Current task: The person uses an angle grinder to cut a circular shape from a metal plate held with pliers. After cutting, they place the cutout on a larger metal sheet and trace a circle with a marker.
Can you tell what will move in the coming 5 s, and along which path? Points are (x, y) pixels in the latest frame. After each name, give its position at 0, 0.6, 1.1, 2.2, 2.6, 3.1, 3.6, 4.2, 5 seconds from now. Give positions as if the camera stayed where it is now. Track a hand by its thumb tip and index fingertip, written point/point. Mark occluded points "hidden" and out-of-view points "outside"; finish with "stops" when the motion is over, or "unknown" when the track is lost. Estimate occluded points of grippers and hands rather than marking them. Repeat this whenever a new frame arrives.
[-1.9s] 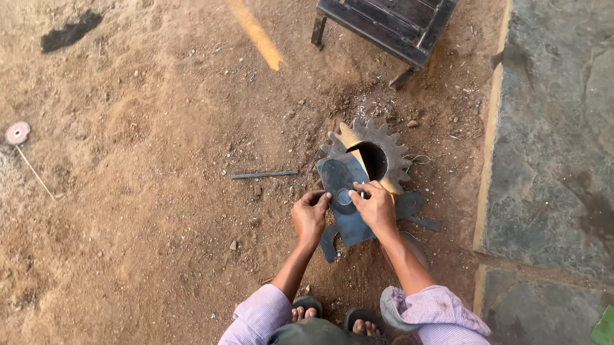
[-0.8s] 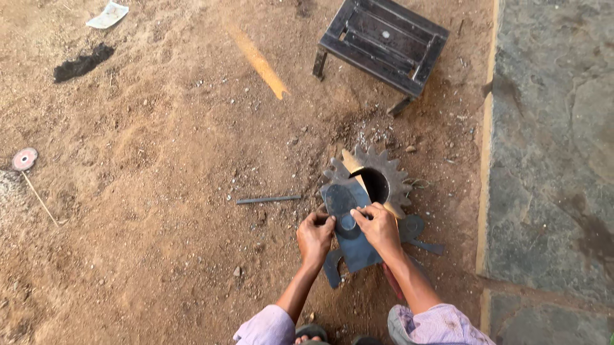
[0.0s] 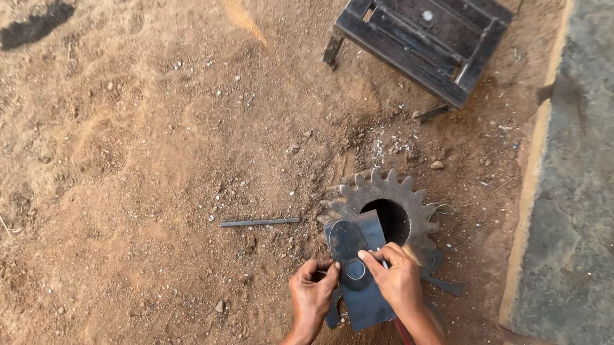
round dark metal cutout with a hole: (355, 270) (351, 271) (351, 259) (359, 261) (360, 258) hidden hidden hidden (353, 253)
small white-tipped marker: (384, 264) (381, 264) (378, 249) (386, 248) (383, 247) (382, 239) (357, 205) (349, 213) (360, 215)
left hand: (336, 265)/(334, 266) (332, 266)/(331, 268) (332, 254)/(331, 252) (349, 267)/(345, 245) (357, 280)/(352, 235) (351, 251)/(351, 223) (351, 256)/(349, 227) (350, 262)/(348, 235) (349, 267)/(346, 226)
right hand: (363, 254)/(376, 261) (359, 255)/(373, 260) (357, 243)/(371, 249) (366, 243)/(379, 247) (361, 239)/(373, 241) (364, 237)/(367, 226) (357, 204)/(354, 197) (351, 213)/(352, 206) (354, 213)/(359, 207)

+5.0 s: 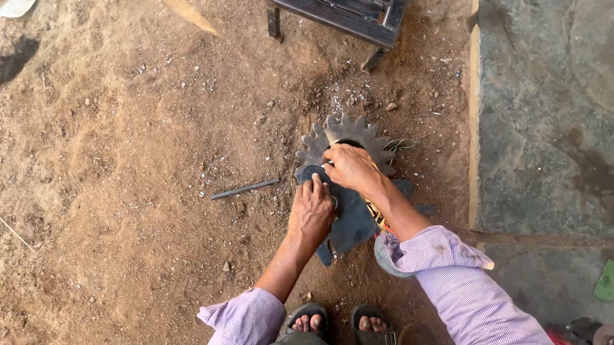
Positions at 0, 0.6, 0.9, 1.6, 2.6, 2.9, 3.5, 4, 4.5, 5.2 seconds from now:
small white-tipped marker: (328, 165) (347, 189) (354, 204) (353, 219) (326, 231) (323, 229) (323, 221) (319, 218) (322, 220) (330, 225)
left hand: (332, 215)/(322, 181) (325, 211)/(319, 182) (325, 201)/(320, 188) (332, 193)/(326, 192) (336, 191)/(334, 191) (340, 188)/(338, 188) (340, 181)/(336, 184) (335, 185)/(331, 187) stops
right hand: (322, 164)/(326, 159) (341, 192)/(344, 184) (347, 205)/(349, 196) (344, 216)/(347, 207) (319, 224)/(325, 209) (313, 216)/(319, 206) (313, 211)/(321, 209) (311, 210)/(318, 209) (316, 213)/(324, 219) (323, 219)/(333, 225)

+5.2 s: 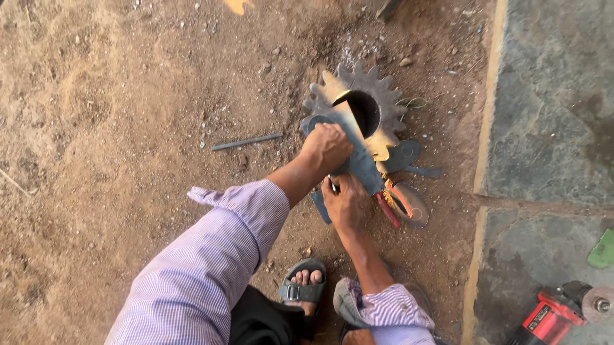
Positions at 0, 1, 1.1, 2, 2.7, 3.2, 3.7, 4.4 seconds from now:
small white-tipped marker: (333, 184) (353, 177) (353, 176) (354, 179) (359, 167) (332, 187) (353, 182) (328, 178)
left hand: (340, 147)/(333, 143) (331, 153)/(324, 148) (331, 152)/(326, 145) (330, 151)/(325, 145) (330, 150)/(327, 147) (327, 153)/(325, 144) (331, 151)/(329, 143) (336, 147)/(332, 145)
right hand: (326, 178)/(336, 184) (346, 175)/(353, 177) (347, 176)/(352, 177) (346, 178)/(351, 174) (352, 166)/(356, 156) (327, 184)/(332, 179) (344, 179)/(348, 174) (323, 171)/(327, 165)

